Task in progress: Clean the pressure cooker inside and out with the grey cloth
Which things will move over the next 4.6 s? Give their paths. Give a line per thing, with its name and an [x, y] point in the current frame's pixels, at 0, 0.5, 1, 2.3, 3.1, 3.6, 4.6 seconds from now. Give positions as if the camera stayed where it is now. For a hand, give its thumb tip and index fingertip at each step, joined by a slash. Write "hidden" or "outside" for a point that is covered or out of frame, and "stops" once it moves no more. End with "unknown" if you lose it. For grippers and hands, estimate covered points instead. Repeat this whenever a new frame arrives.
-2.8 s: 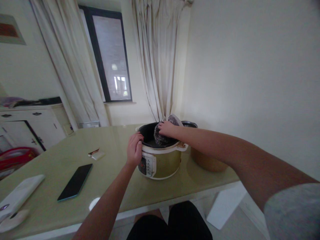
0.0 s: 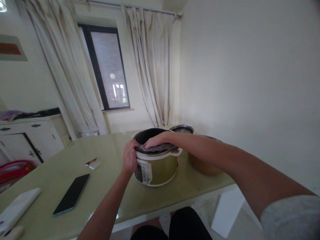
grey patterned cloth: hidden hidden [162, 141] [170, 146] [151, 143] [159, 146] [159, 148]

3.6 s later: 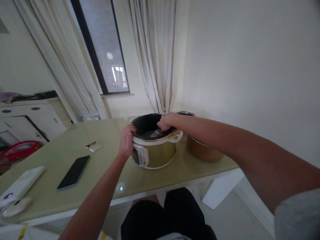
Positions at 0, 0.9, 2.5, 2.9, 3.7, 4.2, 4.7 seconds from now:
grey patterned cloth: [158, 132] [157, 133] [156, 126] [155, 133] [148, 124] [145, 119] [171, 130]
left hand: [130, 132]/[136, 134] [129, 132]/[135, 134] [131, 132]/[136, 135] [131, 131]/[137, 126] [131, 131]/[137, 133] [131, 131]/[136, 134] [130, 131]/[138, 130]
right hand: [163, 131]/[162, 131] [159, 130]/[155, 131] [157, 133]/[153, 133] [140, 132]/[138, 134] unknown

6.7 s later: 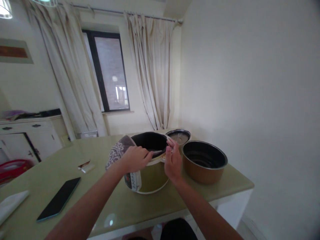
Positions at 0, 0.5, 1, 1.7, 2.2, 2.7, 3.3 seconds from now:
grey patterned cloth: [122, 149] [137, 160] [138, 164] [140, 166] [129, 165] [142, 163] [137, 197]
left hand: [151, 152]/[146, 157] [139, 149]/[136, 157] [161, 153]/[158, 148] [161, 147]/[158, 152] [132, 149]/[130, 157] [162, 147]/[160, 150] [138, 192]/[136, 193]
right hand: [168, 146]/[169, 139] [169, 145]/[167, 138] [168, 143]/[164, 139] [167, 143]/[161, 142] stops

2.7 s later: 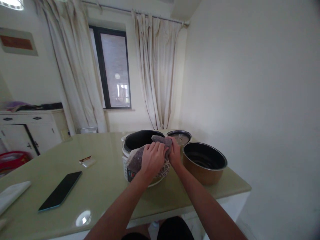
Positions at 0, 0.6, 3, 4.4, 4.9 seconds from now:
grey patterned cloth: [145, 160] [138, 193] [153, 152] [144, 150] [128, 146]
green and white pressure cooker: [146, 163] [146, 161] hidden [142, 156] [143, 157]
left hand: [165, 146]/[163, 149] [140, 188]/[138, 189] [160, 153]/[157, 135] [160, 144]/[157, 138] [133, 136]/[133, 134]

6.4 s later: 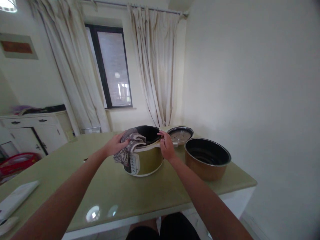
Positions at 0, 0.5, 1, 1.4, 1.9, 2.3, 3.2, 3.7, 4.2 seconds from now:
grey patterned cloth: [129, 147] [145, 141] [131, 146] [144, 151] [140, 157] [132, 158] stops
left hand: [132, 138]/[133, 134] [154, 137]/[148, 133] [140, 134]/[135, 134] [157, 134]/[150, 136] [154, 137]/[149, 142] [139, 139]/[138, 145] [133, 138]/[132, 146] stops

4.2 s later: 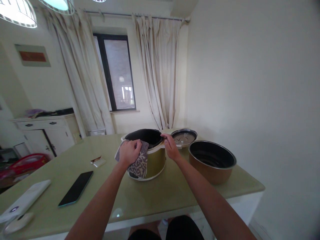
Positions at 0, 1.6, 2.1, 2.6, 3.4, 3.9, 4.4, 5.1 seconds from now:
grey patterned cloth: [137, 161] hidden hidden [143, 144] [151, 144] [149, 145] [148, 146] [160, 140]
green and white pressure cooker: [145, 159] [150, 159] [152, 160] stops
right hand: [166, 140]/[162, 135] [171, 142]/[170, 138] stops

